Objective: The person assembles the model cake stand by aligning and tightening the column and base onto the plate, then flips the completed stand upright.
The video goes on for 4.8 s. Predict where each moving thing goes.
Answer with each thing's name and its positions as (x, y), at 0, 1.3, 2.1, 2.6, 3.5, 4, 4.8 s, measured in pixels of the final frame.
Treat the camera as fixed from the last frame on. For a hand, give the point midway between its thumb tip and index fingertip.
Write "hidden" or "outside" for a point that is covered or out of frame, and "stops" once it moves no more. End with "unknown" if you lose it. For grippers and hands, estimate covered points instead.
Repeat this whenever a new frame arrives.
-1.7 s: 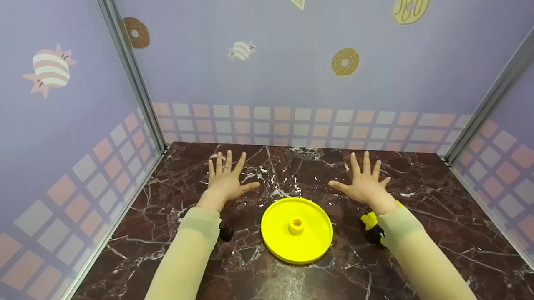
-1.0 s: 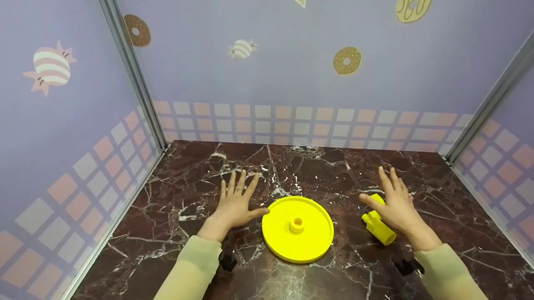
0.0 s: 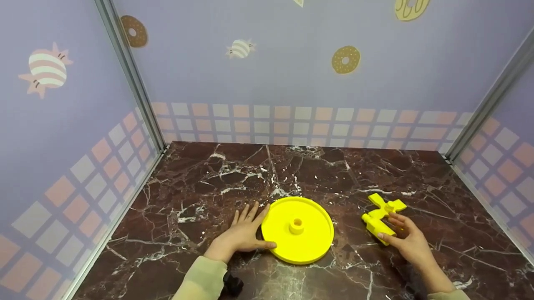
yellow cylindrical column: (378, 229) (378, 224) (348, 212) (334, 205) (303, 207) (301, 210) (299, 213)
right hand: (381, 219) (377, 222) (348, 208) (333, 199) (301, 197) (297, 202) (296, 206)

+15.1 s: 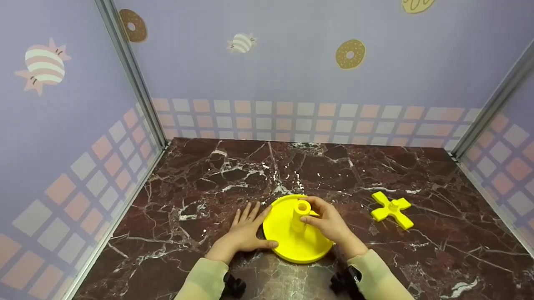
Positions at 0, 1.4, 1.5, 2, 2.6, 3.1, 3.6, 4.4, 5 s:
yellow cross-shaped base: (391, 208) (391, 208) (391, 208) (391, 208) (391, 208) (391, 208) (391, 209) (385, 208) (365, 195)
right hand: (296, 205) (299, 206) (303, 206) (344, 206) (395, 203) (401, 208) (396, 215) (396, 209) (381, 195)

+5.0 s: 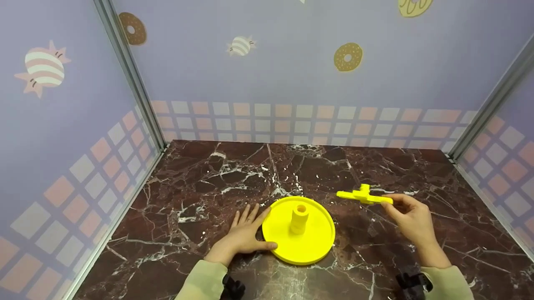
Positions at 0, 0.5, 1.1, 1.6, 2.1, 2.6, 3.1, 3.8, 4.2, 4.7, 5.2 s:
yellow cross-shaped base: (364, 196) (348, 195) (322, 189) (308, 196) (303, 201) stops
right hand: (380, 196) (364, 187) (341, 183) (323, 187) (317, 193) (316, 197) (316, 204) (321, 199) (308, 190) (306, 196) (307, 203)

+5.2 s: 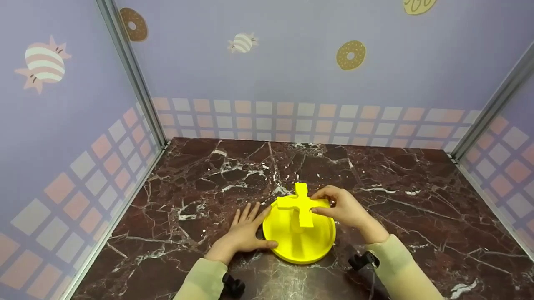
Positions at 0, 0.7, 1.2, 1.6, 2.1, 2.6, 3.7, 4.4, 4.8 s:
right hand: (308, 202) (313, 198) (306, 188) (307, 194) (310, 200) (310, 208) (303, 190) (308, 200) (309, 206)

